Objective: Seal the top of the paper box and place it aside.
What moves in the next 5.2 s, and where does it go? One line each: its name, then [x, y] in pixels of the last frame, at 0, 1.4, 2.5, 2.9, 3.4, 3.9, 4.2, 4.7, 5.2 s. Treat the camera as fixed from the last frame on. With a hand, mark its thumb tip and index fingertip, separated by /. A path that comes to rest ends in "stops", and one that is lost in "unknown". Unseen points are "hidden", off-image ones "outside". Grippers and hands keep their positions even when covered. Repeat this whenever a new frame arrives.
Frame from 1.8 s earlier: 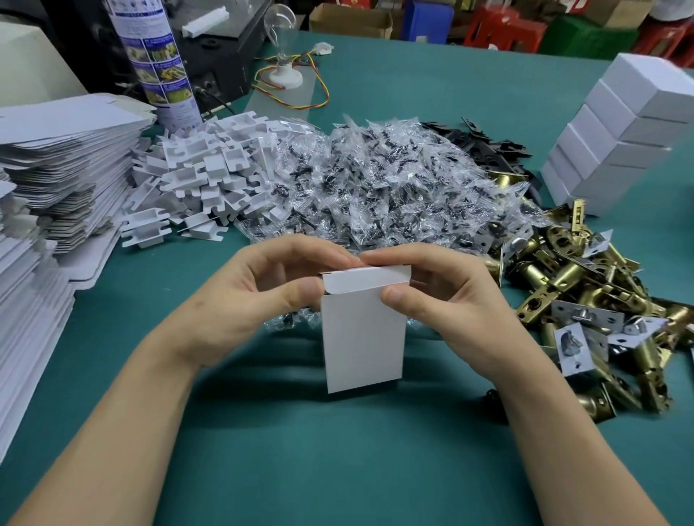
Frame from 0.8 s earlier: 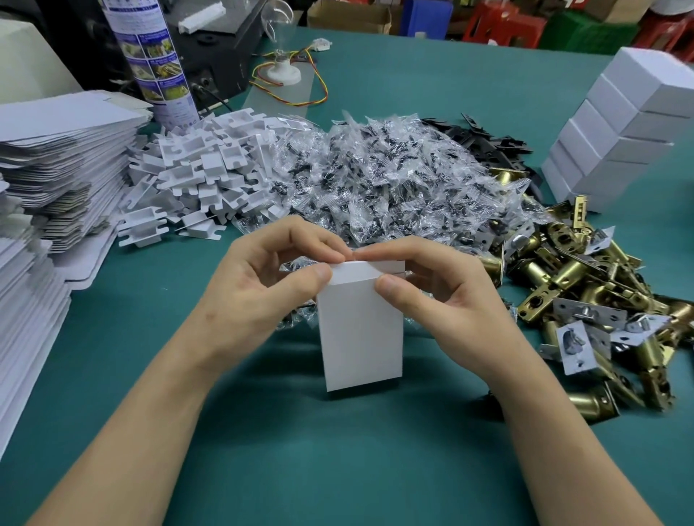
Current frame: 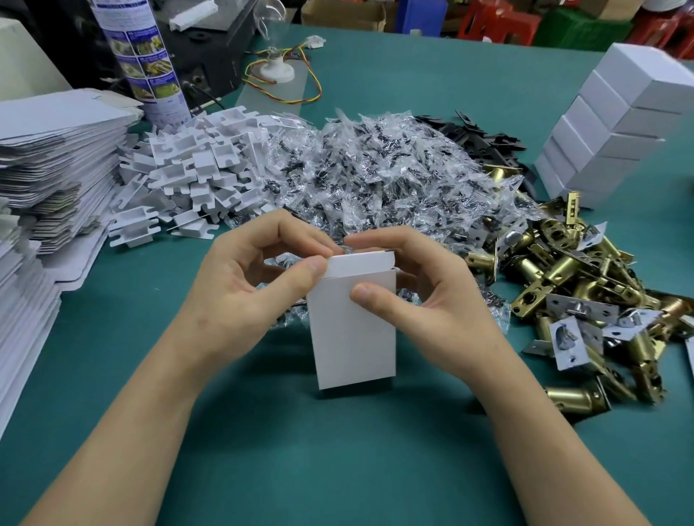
white paper box: [352, 322] [357, 323] [354, 324] [355, 321] [359, 348] [367, 365] [363, 341] [418, 235] [654, 201]
left hand: [321, 257]/[319, 264] [339, 296]/[334, 254] [333, 282]/[324, 276] [334, 280]/[346, 257] [350, 319]/[366, 300] [358, 365]/[369, 303] [344, 367]/[363, 317] [408, 239]/[417, 248] [436, 269]/[448, 275]
right hand: [355, 280]/[350, 240] [332, 271]/[349, 271] [361, 273]/[352, 259] [369, 278]/[383, 269] [396, 319]/[392, 311] [422, 322]/[389, 305] [387, 375]/[384, 331] [392, 283]/[457, 203] [629, 219]/[672, 194]

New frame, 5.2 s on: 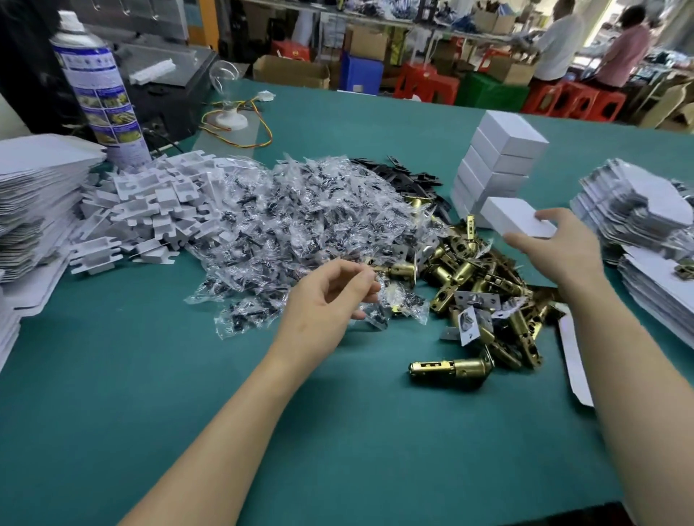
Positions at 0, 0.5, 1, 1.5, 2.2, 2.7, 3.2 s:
white paper box: [517, 219] [501, 231] [498, 232] [496, 232] [503, 238] stops
white cardboard box blank: [38, 153] [38, 153] [38, 153] [38, 153] [38, 153] [38, 153] outside
left hand: [363, 272]/[373, 277] [372, 282]/[381, 289] [367, 287]/[377, 292] [369, 287]/[378, 292] [338, 258]/[348, 257] [184, 222]/[186, 216] [111, 169]/[86, 146]
right hand: [505, 233]/[532, 214] [491, 243]/[511, 230] [489, 243]/[508, 231] [495, 247]/[507, 233] [406, 166]/[402, 204] [287, 259]/[288, 252] [285, 264]/[287, 255]

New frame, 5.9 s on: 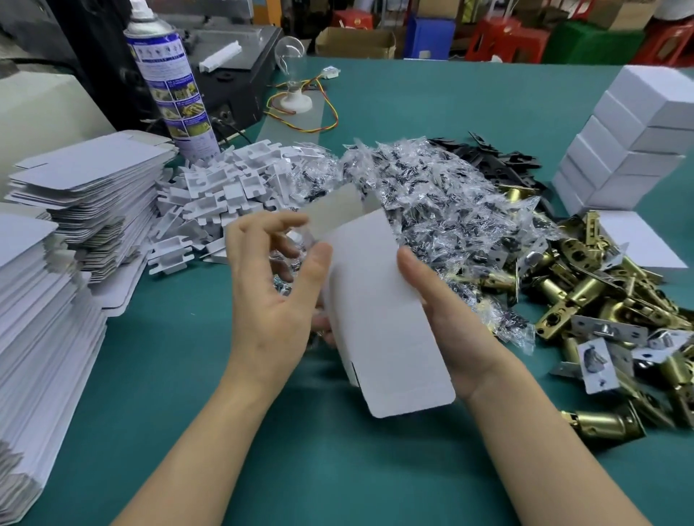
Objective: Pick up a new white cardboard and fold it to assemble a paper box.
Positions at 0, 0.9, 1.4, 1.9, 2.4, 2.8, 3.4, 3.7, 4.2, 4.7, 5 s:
white cardboard box blank: [380, 307] [355, 280] [355, 284] [369, 279] [354, 307] [356, 325] [355, 350] [356, 355] stops
left hand: [323, 242]/[316, 226] [345, 265]/[354, 261] [342, 264]/[349, 256] [347, 260]/[338, 207] [345, 261]/[342, 219] [346, 259]/[347, 250] [347, 258]/[352, 275] [354, 263]/[355, 284] [359, 269]/[354, 296] [359, 269]/[359, 293] [355, 267]/[344, 228]
right hand: [403, 256]/[331, 282] [370, 261]/[362, 237] [378, 261]/[363, 249] [396, 241]/[415, 198] [390, 251]/[379, 228] [389, 256]/[381, 254] [394, 250]/[389, 227] [388, 268]/[380, 243] [384, 292]/[374, 252] [381, 292]/[362, 253] [385, 284]/[362, 250]

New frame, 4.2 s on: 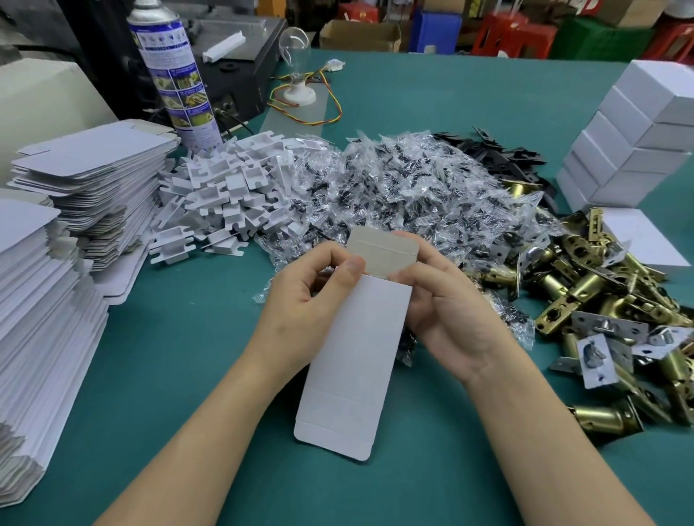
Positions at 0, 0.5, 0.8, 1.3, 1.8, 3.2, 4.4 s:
white cardboard box blank: [356, 347] [354, 348] [350, 347] [356, 317] [382, 324] stops
left hand: [360, 260]/[355, 287] [360, 260]/[360, 285] [356, 259]/[346, 219] [329, 238]/[310, 218] [347, 252]/[355, 261] [356, 259]/[323, 192] [354, 251]/[326, 215]
right hand: [385, 284]/[375, 244] [382, 284]/[364, 245] [386, 276]/[364, 241] [368, 262]/[382, 229] [383, 256]/[374, 246] [378, 255]/[377, 227] [378, 253]/[384, 235]

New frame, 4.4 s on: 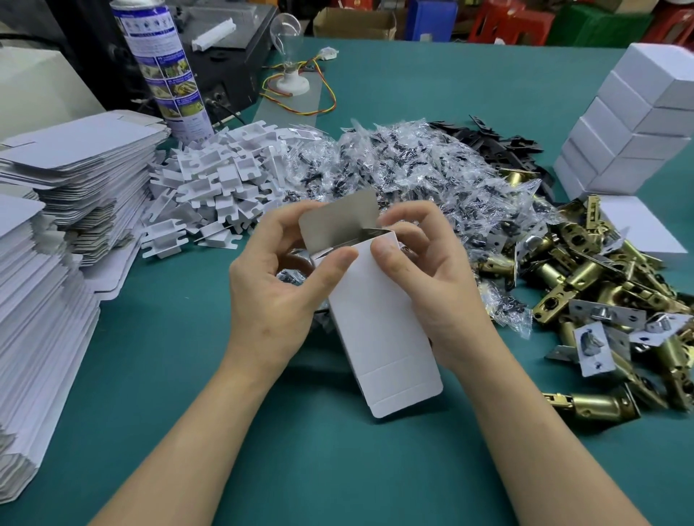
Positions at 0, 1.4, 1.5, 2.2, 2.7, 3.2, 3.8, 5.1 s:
white cardboard box blank: [378, 310] [388, 332] [389, 334] [390, 338] [357, 351] [343, 354] [337, 357] [349, 374]
left hand: [348, 242]/[319, 204] [360, 257]/[356, 237] [355, 258]/[350, 239] [332, 251]/[349, 232] [328, 255]/[341, 241] [334, 262]/[344, 245] [332, 266]/[340, 252] [339, 274]/[365, 262]
right hand: [373, 243]/[380, 225] [379, 242]/[378, 243] [378, 243]/[377, 246] [379, 250]/[364, 245] [362, 267]/[351, 254] [357, 272]/[354, 243] [356, 281]/[354, 253] [362, 303]/[365, 217]

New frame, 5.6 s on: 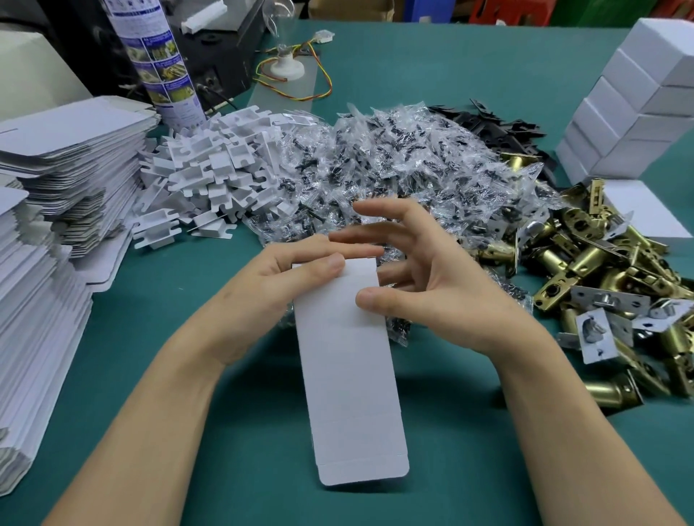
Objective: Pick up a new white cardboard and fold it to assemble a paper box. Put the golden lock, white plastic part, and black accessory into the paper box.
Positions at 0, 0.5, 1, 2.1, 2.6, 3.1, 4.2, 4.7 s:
white cardboard box blank: [350, 363] [376, 363] [401, 330] [408, 316] [343, 226] [395, 310] [399, 320] [400, 321]
golden door latch: [607, 394] [607, 394] [607, 394] [607, 394] [607, 394] [607, 394] [543, 390] [504, 258]
left hand: [347, 261]/[375, 252] [339, 266]/[381, 254] [350, 249]/[373, 223] [322, 231]/[351, 201] [364, 277]/[351, 232] [398, 354]/[405, 306] [402, 370]/[411, 335] [410, 370]/[410, 332]
right hand: [360, 292]/[359, 211] [376, 274]/[368, 225] [396, 237]/[391, 227] [398, 229]/[397, 237] [428, 210]/[421, 227] [469, 260]/[469, 257] [483, 338]/[482, 326] [540, 170]/[543, 99]

